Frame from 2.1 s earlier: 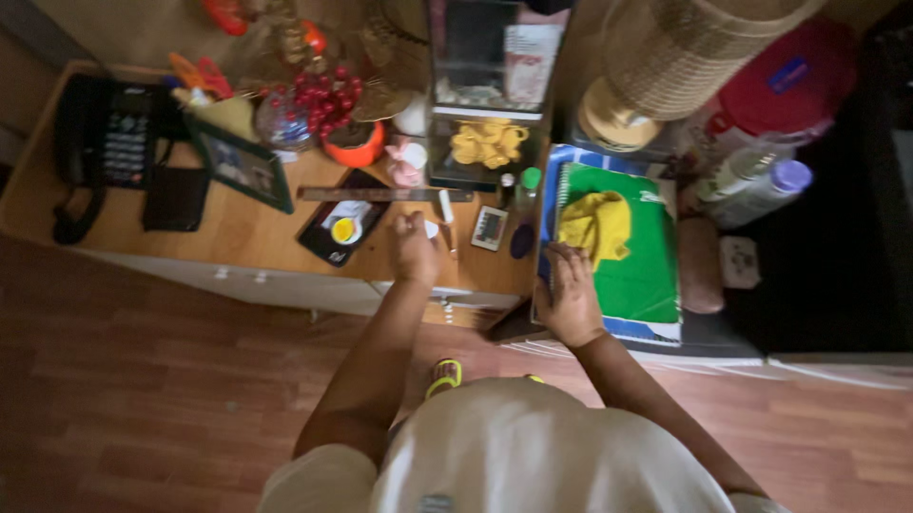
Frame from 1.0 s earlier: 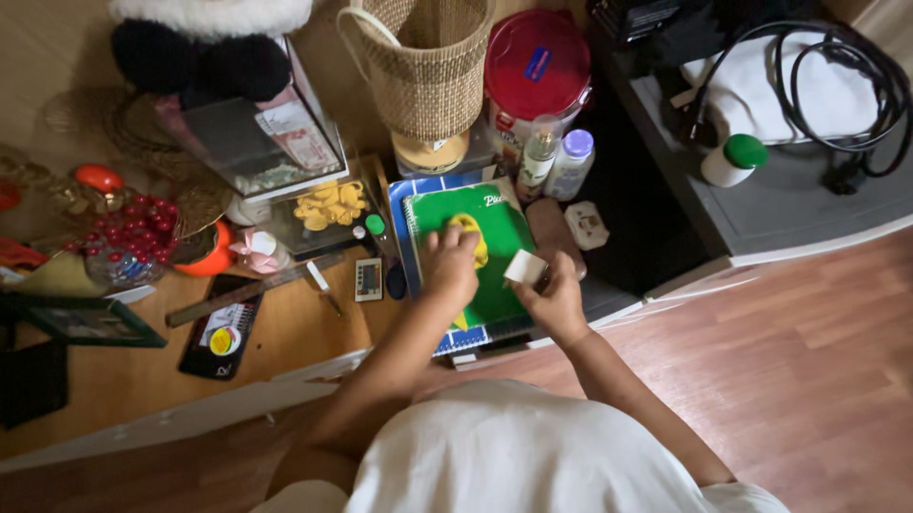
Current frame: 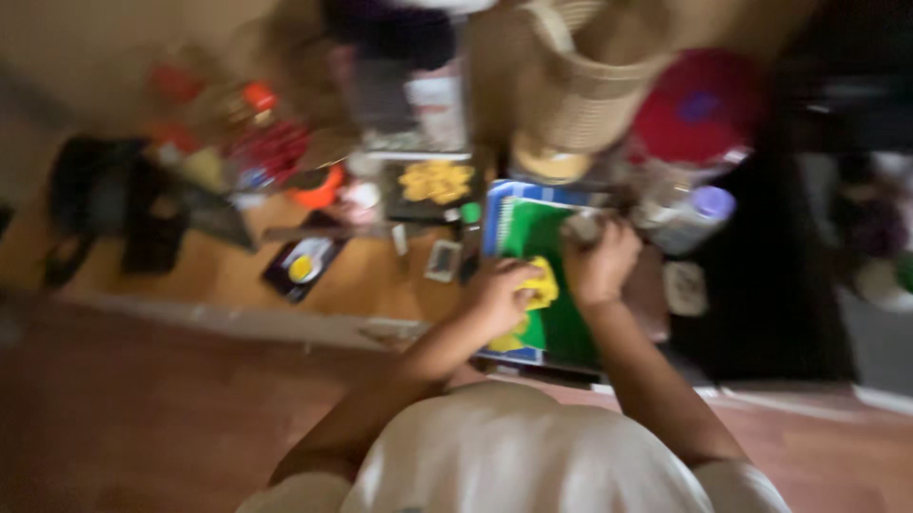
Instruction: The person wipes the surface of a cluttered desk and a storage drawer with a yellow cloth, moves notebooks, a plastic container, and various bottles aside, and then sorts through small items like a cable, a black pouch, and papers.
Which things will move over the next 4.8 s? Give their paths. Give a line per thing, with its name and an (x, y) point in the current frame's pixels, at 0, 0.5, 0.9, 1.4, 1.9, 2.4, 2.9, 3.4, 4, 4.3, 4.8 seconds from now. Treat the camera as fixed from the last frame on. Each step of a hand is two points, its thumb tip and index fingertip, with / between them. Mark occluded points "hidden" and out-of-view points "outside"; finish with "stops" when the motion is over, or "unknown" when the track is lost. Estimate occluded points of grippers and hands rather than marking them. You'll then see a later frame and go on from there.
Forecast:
white cube charger: (582, 227) (603, 228) stops
yellow cloth: (531, 289) (483, 291) (506, 288) (519, 298) (559, 306) (553, 310) (468, 303) (417, 345) (422, 344) (419, 339) (405, 292)
small jar with yellow lid: (302, 268) (302, 268) (305, 266) (342, 259) (541, 260) (541, 229) (548, 225) stops
metal ruler: (335, 232) (335, 232) (335, 232) (335, 232) (335, 232) (335, 232) (335, 232) (356, 242) (350, 255) (345, 255) (334, 252)
left hand: (529, 291)/(539, 274) (460, 266)/(455, 247) (330, 281)/(307, 254) (357, 262)/(330, 246) (548, 277)/(542, 246) (543, 249)/(534, 218) (419, 277)/(415, 257) (349, 255)/(340, 231) (351, 262)/(350, 253) (341, 264)/(344, 253) (334, 259)/(337, 246)
right hand: (572, 231)/(598, 217) (494, 270)/(494, 256) (526, 274)/(532, 251) (548, 287)/(546, 271) (590, 308)/(600, 291) (554, 324)/(587, 295) (476, 313)/(473, 286) (428, 345)/(416, 331) (437, 343)/(427, 331) (440, 328)/(427, 318) (400, 260)/(414, 251)

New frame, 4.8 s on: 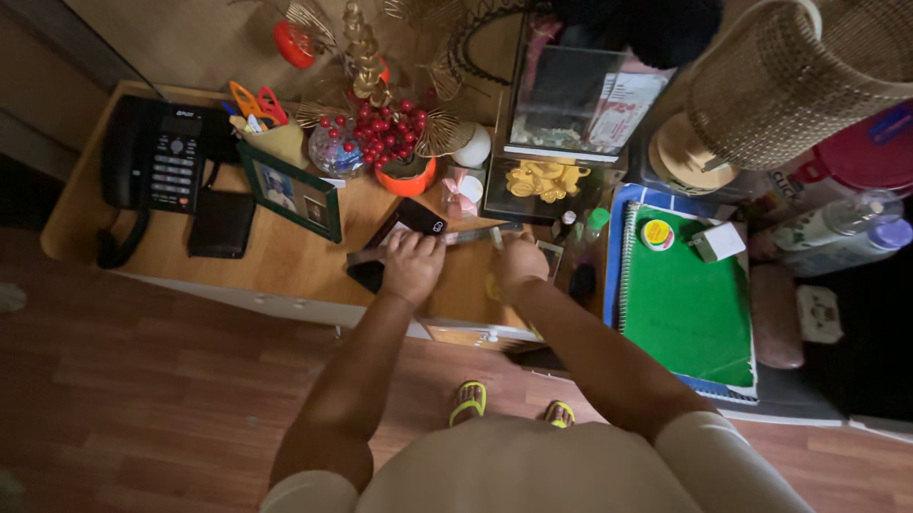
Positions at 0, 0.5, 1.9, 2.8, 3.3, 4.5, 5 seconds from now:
yellow cloth: (494, 288) (501, 293) (754, 417) (702, 357) (658, 309) (460, 277) (454, 264)
metal ruler: (435, 242) (438, 246) (697, 289) stops
white eraser: (496, 238) (509, 243) (781, 351) (656, 270) stops
small black notebook with picture: (397, 239) (397, 239) (397, 239) (397, 239) (397, 239) (415, 251) (558, 256)
left hand: (439, 251)/(441, 236) (441, 256)/(444, 241) (702, 286)/(694, 269) (673, 254)/(663, 241) (596, 268)/(584, 276) (418, 291)/(391, 251) (559, 318)/(527, 249)
right hand: (495, 254)/(507, 245) (507, 263)/(516, 259) (797, 373)/(783, 371) (751, 318)/(736, 313) (710, 284)/(701, 279) (477, 302)/(479, 285) (571, 283)/(565, 280)

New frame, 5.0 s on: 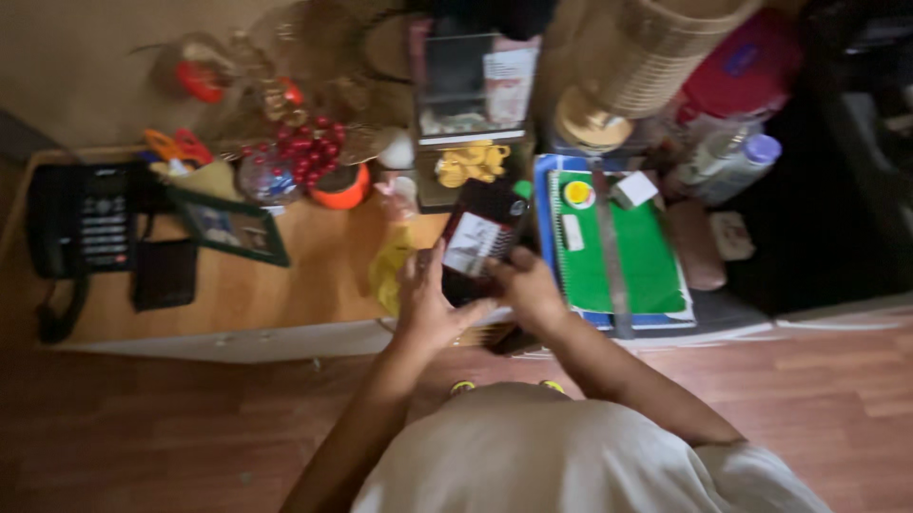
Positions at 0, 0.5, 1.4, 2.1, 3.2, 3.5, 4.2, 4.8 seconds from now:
yellow cloth: (391, 268) (391, 268) (391, 268) (391, 268) (422, 262) (470, 242) (502, 294) (438, 298)
small black notebook with picture: (478, 242) (638, 272) (640, 261) stops
white bottle with green cap: outside outside outside outside outside (700, 203) (617, 208) hidden
left hand: (484, 298)/(438, 240) (629, 291)/(619, 280) (647, 281)/(619, 251) (727, 408)/(727, 401) (427, 273)/(421, 249) (472, 227)/(460, 219) (500, 250)/(487, 273) (423, 267)/(419, 289)
right hand: (492, 264)/(488, 263) (684, 275)/(675, 273) (678, 266)/(688, 263) (666, 264)/(690, 260) outside (691, 214)/(730, 176) (610, 216)/(633, 191) (476, 257)/(458, 226)

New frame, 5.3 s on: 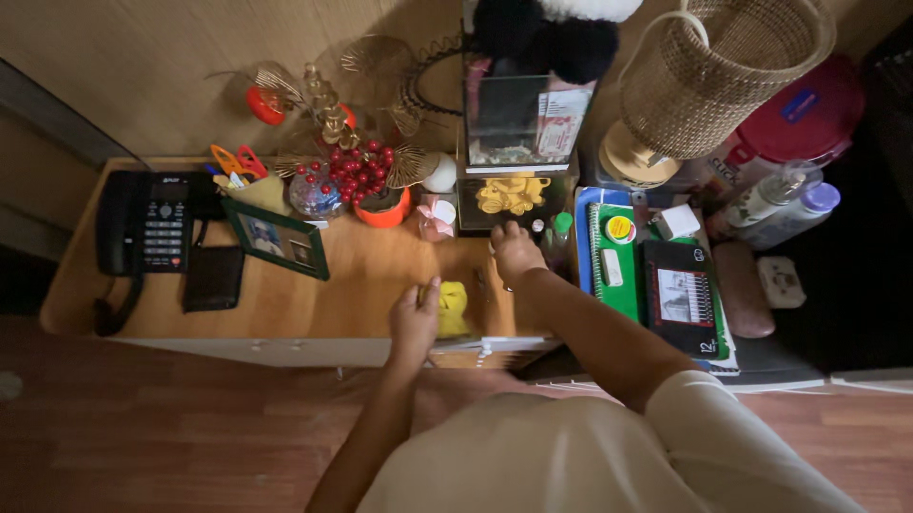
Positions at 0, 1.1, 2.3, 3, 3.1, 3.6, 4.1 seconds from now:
yellow cloth: (451, 309) (656, 287) outside outside outside outside outside
left hand: (436, 280)/(432, 293) (612, 242)/(620, 247) outside outside outside outside outside
right hand: (505, 269)/(499, 237) (665, 295)/(672, 274) outside outside outside outside outside

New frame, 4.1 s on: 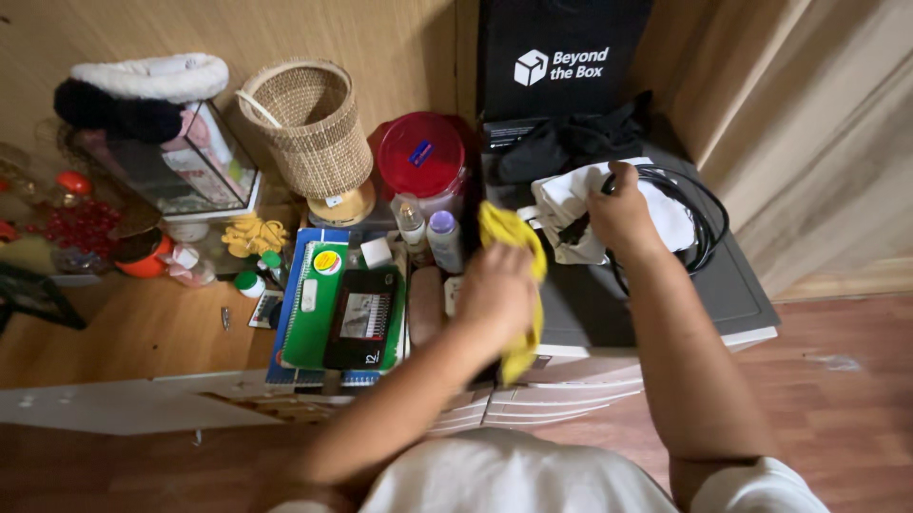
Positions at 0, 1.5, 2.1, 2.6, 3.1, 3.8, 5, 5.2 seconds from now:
yellow cloth: (516, 278) (592, 277) stops
coiled black cable: (659, 221) (508, 148) (364, 207) (333, 291) (353, 301) stops
black sock: (532, 152) (532, 152) (532, 152) (532, 152) (532, 152) (532, 152) (567, 104) (558, 120)
black sock: (606, 131) (606, 131) (606, 131) (606, 131) (606, 131) (606, 131) (644, 111) (608, 118)
left hand: (534, 285)/(525, 255) (462, 165)/(474, 188) (269, 197)/(290, 220) (291, 278)/(285, 280) (305, 293)/(288, 274) (454, 215)/(446, 192) (558, 66)/(534, 55) (534, 75)/(511, 62)
right hand: (594, 194)/(616, 165) (490, 280)/(561, 221) (408, 231)/(399, 231) (375, 297)/(370, 305) (376, 311)/(386, 316) (450, 276)/(448, 256) (594, 157)/(585, 130) (594, 140)/(591, 129)

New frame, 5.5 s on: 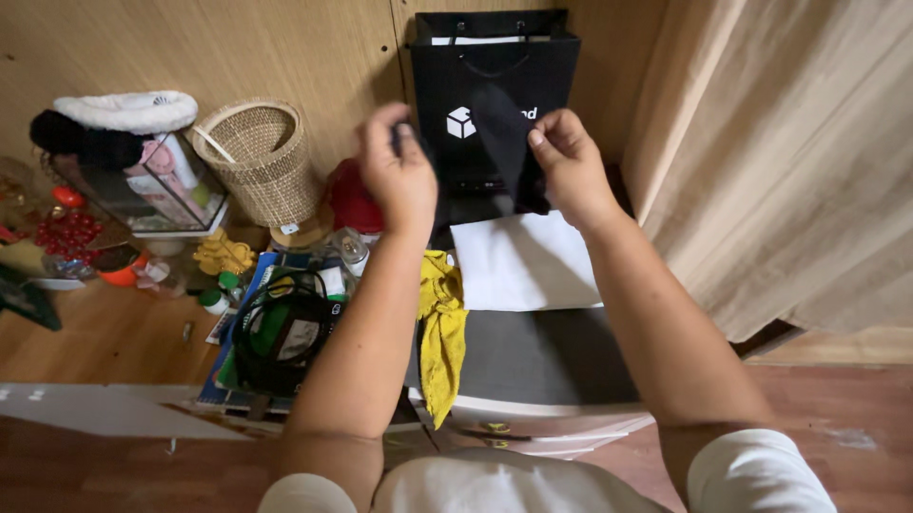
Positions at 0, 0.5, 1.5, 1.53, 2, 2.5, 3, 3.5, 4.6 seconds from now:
black sock: (431, 178) (469, 153) (483, 271) (481, 268) (502, 262) (470, 193) (505, 281) (487, 270) (488, 229)
black sock: (519, 157) (522, 176) (539, 217) (538, 219) (561, 194) (521, 260) (549, 190) (548, 219) (548, 219)
left hand: (407, 127)/(395, 106) (456, 100)/(441, 103) (450, 296)/(438, 272) (447, 286)/(434, 265) (461, 263)/(463, 238) (441, 179)/(438, 164) (475, 310)/(486, 290) (483, 230)/(476, 215) (499, 243)/(487, 204)
right hand: (532, 136)/(534, 138) (517, 170)/(535, 150) (516, 242)/(520, 219) (512, 248)/(517, 221) (542, 210)/(545, 189) (558, 200)/(561, 224) (533, 212)/(528, 209) (499, 270)/(482, 257) (500, 236)/(510, 231)

